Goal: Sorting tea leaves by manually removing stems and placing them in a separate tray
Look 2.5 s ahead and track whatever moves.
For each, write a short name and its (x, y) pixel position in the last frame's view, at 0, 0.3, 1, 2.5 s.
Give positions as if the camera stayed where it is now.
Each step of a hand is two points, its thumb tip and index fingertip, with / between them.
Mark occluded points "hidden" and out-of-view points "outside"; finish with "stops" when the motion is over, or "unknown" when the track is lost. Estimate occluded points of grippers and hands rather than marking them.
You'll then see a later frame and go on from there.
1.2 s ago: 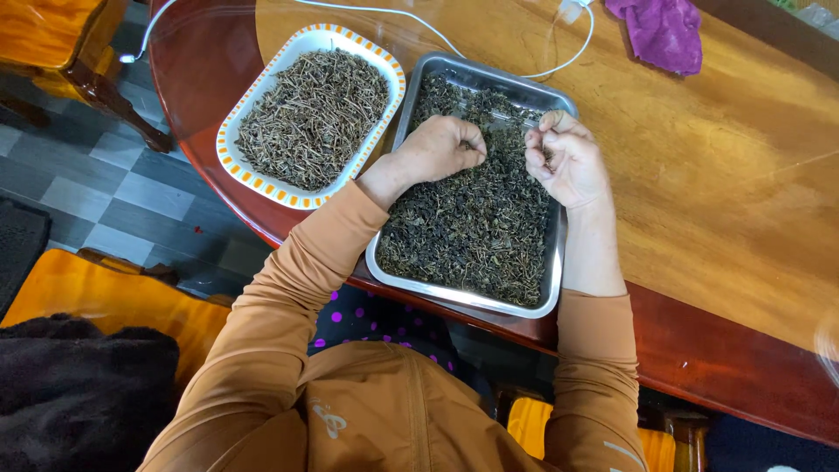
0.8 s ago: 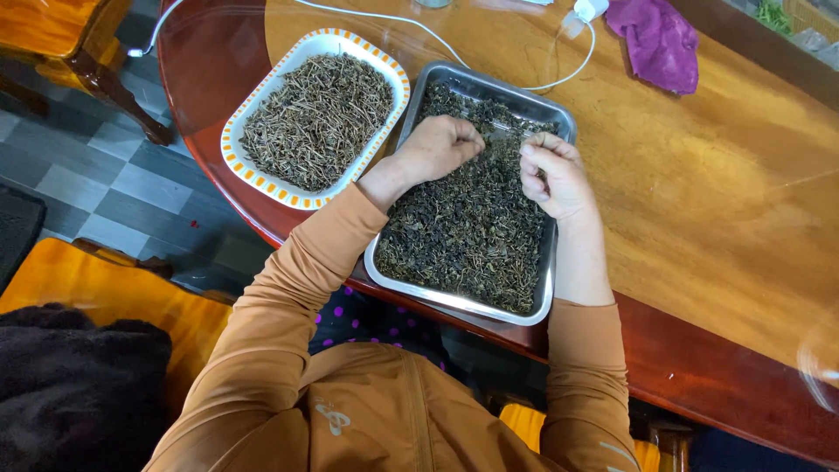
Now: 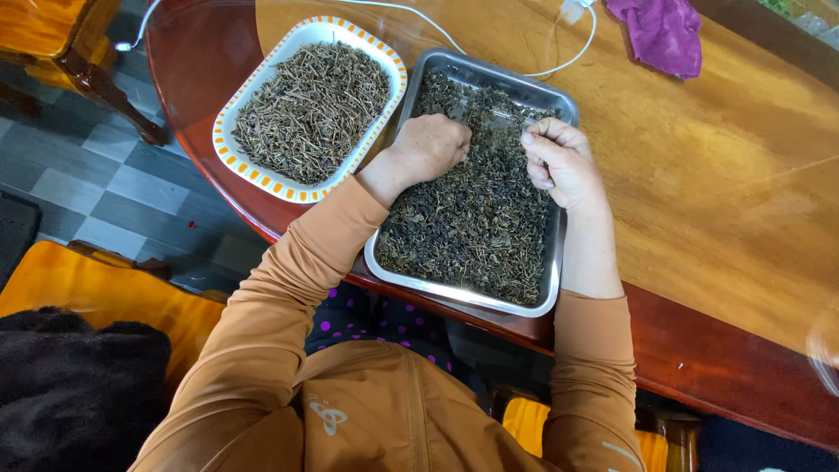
pinch of tea stems: (465, 157) (478, 140) hidden hidden
left hand: (464, 150)/(461, 151) (481, 142)/(480, 142) (409, 92)/(415, 99) (464, 173)/(471, 171)
right hand: (522, 135)/(528, 137) (523, 135)/(529, 136) (529, 152)/(527, 147) (481, 189)/(481, 179)

